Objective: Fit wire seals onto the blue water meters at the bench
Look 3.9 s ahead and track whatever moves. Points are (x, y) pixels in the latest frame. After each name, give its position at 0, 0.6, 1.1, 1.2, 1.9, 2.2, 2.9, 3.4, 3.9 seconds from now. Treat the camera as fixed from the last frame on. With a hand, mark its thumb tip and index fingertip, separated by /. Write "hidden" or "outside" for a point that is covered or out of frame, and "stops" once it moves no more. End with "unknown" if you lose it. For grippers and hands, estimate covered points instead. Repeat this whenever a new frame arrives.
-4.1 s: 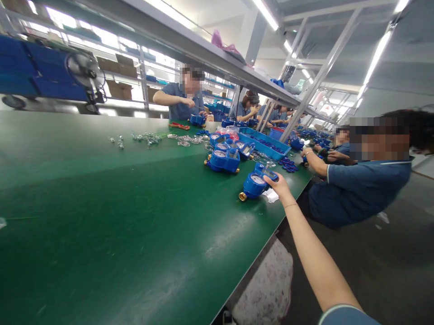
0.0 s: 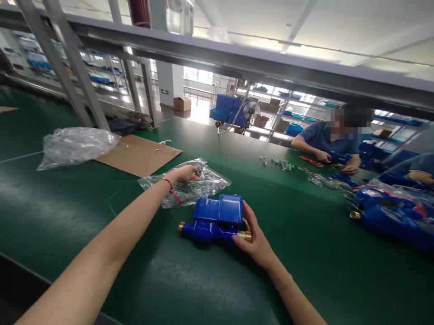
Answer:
blue water meter: (216, 219) (218, 226) (219, 228) (218, 228) (223, 228) stops
small seal with green wire: hidden (198, 157) (207, 175) (208, 182) (222, 256) (189, 258) (238, 213) (240, 207) (238, 206)
right hand: (235, 236)/(245, 204) (236, 245)/(248, 205) (246, 256)/(252, 207) (254, 248)/(254, 208) (236, 274)/(230, 252) (246, 269)/(237, 266) (266, 241)/(255, 245) (262, 242)/(251, 246) (260, 243)/(250, 246)

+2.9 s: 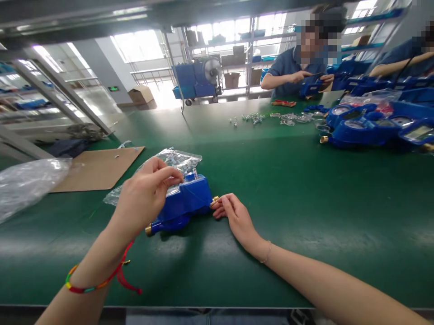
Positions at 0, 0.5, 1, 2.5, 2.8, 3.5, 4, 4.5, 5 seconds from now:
small seal with green wire: (175, 183) (182, 176) (182, 177) (201, 193) (198, 210) (209, 241) (200, 248) (203, 247) (204, 244)
left hand: (175, 177)/(183, 180) (183, 171)/(188, 178) (183, 172)/(189, 179) (199, 190)/(203, 193) (185, 215)/(191, 212) (207, 243)/(206, 240) (195, 243)/(201, 240) (198, 241)/(204, 238) (200, 240)/(203, 235)
right hand: (223, 196)/(218, 202) (220, 198)/(215, 205) (219, 199)/(213, 206) (210, 209)/(213, 205) (215, 213)/(215, 210) (212, 236)/(216, 236) (209, 231)/(213, 232) (209, 231)/(214, 233) (208, 235)/(214, 236)

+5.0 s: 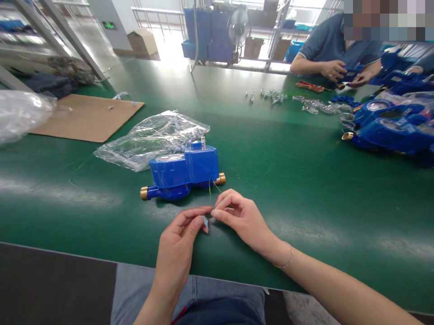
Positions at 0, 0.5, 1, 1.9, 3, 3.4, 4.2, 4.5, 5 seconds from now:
blue water meter: (183, 172) (183, 172) (183, 172) (183, 172) (183, 172) (183, 172) (183, 172) (183, 172) (193, 200)
small seal with green wire: (206, 220) (211, 218) (213, 210) (214, 201) (213, 194) (214, 191) (217, 187) (215, 186) hidden
left hand: (201, 216)/(203, 211) (207, 208)/(212, 206) (213, 203)/(213, 213) (214, 199)/(213, 206) (213, 191)/(212, 200) (214, 188)/(214, 196) (217, 184)/(213, 185) (203, 195)/(198, 190) (157, 194)/(161, 176)
right hand: (213, 213)/(219, 215) (210, 211)/(215, 212) (215, 200)/(219, 204) (214, 206)/(223, 217) (214, 197)/(220, 210) (216, 194)/(222, 206) (219, 183)/(227, 195) (230, 157)/(231, 168) (210, 227)/(211, 176)

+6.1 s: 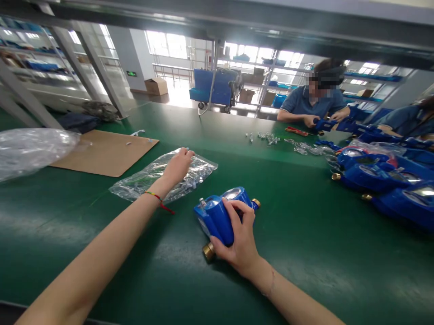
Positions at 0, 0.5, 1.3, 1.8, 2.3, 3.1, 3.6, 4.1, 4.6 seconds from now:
small seal with green wire: (191, 154) (191, 301) (208, 282) (193, 237) (195, 237) (213, 257) (188, 282) (208, 317) (212, 318)
left hand: (193, 161)/(196, 158) (203, 310)/(197, 289) (213, 282)/(216, 287) (197, 235)/(200, 238) (197, 235)/(200, 239) (210, 253)/(218, 256) (202, 280)/(204, 275) (212, 315)/(208, 291) (214, 315)/(208, 290)
right hand: (213, 235)/(225, 199) (236, 261)/(235, 233) (232, 285)/(225, 299) (240, 262)/(233, 273) (239, 262)/(232, 275) (228, 261)/(233, 255) (263, 295)/(260, 296) (228, 297)/(236, 294) (232, 305)/(239, 307)

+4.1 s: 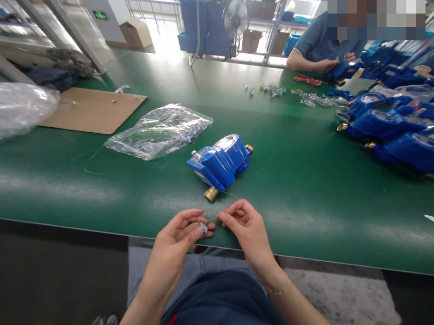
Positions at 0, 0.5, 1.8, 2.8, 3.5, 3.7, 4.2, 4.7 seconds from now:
small seal with green wire: (203, 227) (206, 227) (222, 225) (223, 209) (222, 204) (222, 202) (222, 200) (221, 198)
left hand: (206, 225)/(203, 213) (207, 225)/(203, 212) (229, 223)/(225, 221) (223, 208)/(219, 212) (224, 202)/(219, 205) (223, 200)/(220, 208) (223, 197)/(219, 204) (223, 195)/(219, 201)
right hand: (219, 214)/(227, 214) (222, 218)/(228, 220) (224, 216)/(233, 221) (223, 209)/(228, 225) (226, 202)/(228, 223) (224, 205)/(228, 220) (224, 202)/(226, 217) (224, 202)/(225, 217)

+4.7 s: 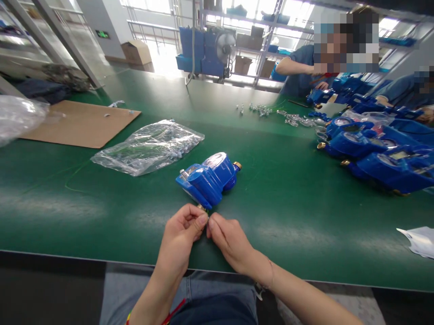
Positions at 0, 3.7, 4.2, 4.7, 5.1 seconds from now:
blue water meter: (389, 172) (207, 180) stops
small seal with green wire: hidden hidden hidden (188, 136) (163, 102)
left hand: (209, 213)/(205, 220) (137, 130)/(143, 131) unknown
right hand: (210, 221)/(211, 237) (216, 194)/(232, 173) (245, 180)/(237, 168) (250, 171)/(240, 172) (256, 174)/(253, 172)

